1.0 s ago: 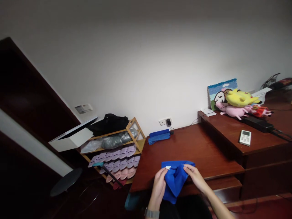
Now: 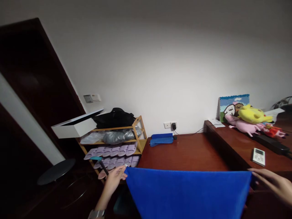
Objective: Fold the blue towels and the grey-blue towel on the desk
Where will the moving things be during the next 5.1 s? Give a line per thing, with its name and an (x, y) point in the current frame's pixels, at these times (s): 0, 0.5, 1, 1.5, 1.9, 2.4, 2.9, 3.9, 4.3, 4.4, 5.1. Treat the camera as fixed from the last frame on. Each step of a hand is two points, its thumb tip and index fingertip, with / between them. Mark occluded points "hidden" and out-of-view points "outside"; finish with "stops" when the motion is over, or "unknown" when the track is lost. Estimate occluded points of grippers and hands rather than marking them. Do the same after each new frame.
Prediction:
royal blue towel with white tag: (189, 198) (181, 141) (179, 166) (179, 170) (178, 166) stops
left hand: (126, 166)/(126, 166) (134, 134)/(134, 135) (140, 179)/(141, 178) (138, 191)/(141, 187) (143, 171)/(146, 168) (150, 160)/(149, 156) (150, 161)/(149, 157) (152, 160)/(151, 155) stops
right hand: (250, 173)/(246, 168) (229, 134)/(229, 134) (224, 177)/(221, 177) (231, 192)/(226, 188) (212, 165)/(210, 162) (206, 158)/(206, 153) (206, 158)/(207, 153) (194, 157)/(195, 152) (207, 157)/(210, 153) (207, 157)/(209, 153) (159, 160)/(160, 155)

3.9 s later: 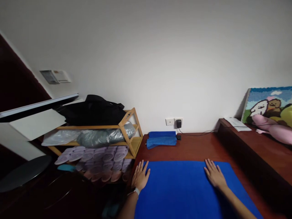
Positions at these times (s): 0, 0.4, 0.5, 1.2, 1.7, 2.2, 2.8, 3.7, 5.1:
right hand: (205, 169)/(205, 161) (223, 169)/(224, 162) (222, 169)/(223, 162) (158, 174)/(160, 164) (221, 170)/(221, 162) (224, 173)/(223, 164) (158, 172)/(160, 163) (222, 171)/(223, 163) (226, 172)/(227, 164)

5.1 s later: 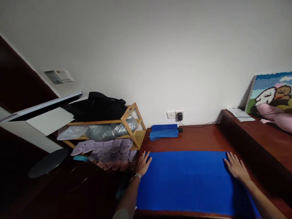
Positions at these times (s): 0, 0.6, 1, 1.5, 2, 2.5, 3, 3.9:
left hand: (150, 157)/(148, 151) (151, 187)/(152, 175) (151, 185)/(151, 173) (151, 185)/(151, 173) (151, 187)/(152, 175) (150, 187)/(151, 175) (150, 185)/(151, 173) (254, 211)/(251, 206)
right hand: (226, 161)/(227, 153) (155, 189)/(157, 174) (207, 185)/(209, 172) (240, 189)/(237, 178) (234, 189)/(232, 175) (164, 165)/(166, 156) (223, 159)/(221, 152) (230, 154)/(225, 150)

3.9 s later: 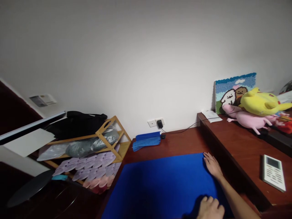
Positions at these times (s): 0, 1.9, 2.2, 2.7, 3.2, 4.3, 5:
royal blue towel with white tag: (164, 187) (125, 201) (120, 204) outside outside (162, 191) (156, 189)
left hand: (221, 215)/(220, 210) outside outside outside (60, 191)/(67, 186) (141, 206)/(138, 202) (129, 215)/(131, 215)
right hand: (204, 157)/(202, 154) (125, 171)/(123, 171) (122, 170)/(122, 170) (124, 163)/(131, 159) (146, 166)/(154, 158) (152, 152)/(150, 150) (178, 201)/(179, 186)

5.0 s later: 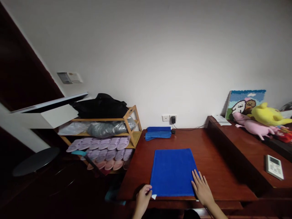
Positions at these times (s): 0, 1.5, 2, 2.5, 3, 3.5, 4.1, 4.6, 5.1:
left hand: (154, 187)/(152, 188) (166, 155)/(164, 149) (163, 153)/(161, 148) (182, 157)/(180, 150) (162, 154)/(161, 149) (179, 155)/(178, 149) (164, 155)/(161, 150) (164, 156)/(161, 150) (186, 162)/(184, 154)
right hand: (192, 183)/(191, 173) (187, 155)/(188, 150) (187, 155)/(188, 149) (187, 155)/(188, 150) (187, 155)/(189, 149) (187, 155)/(188, 149) (187, 155)/(189, 149) (187, 160)/(189, 154) (188, 162)/(190, 155)

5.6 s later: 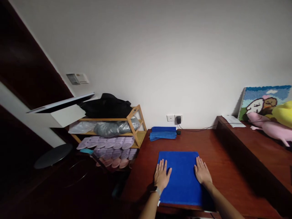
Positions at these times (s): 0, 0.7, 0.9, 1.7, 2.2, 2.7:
left hand: (171, 169)/(167, 160) (174, 168)/(170, 158) (200, 179)/(196, 166) (164, 182)/(160, 170) (177, 181)/(173, 169) (182, 191)/(178, 177)
right hand: (195, 166)/(197, 158) (198, 178)/(200, 168) (199, 181)/(199, 170) (199, 182)/(200, 171) (200, 189)/(202, 178) (200, 190)/(201, 178)

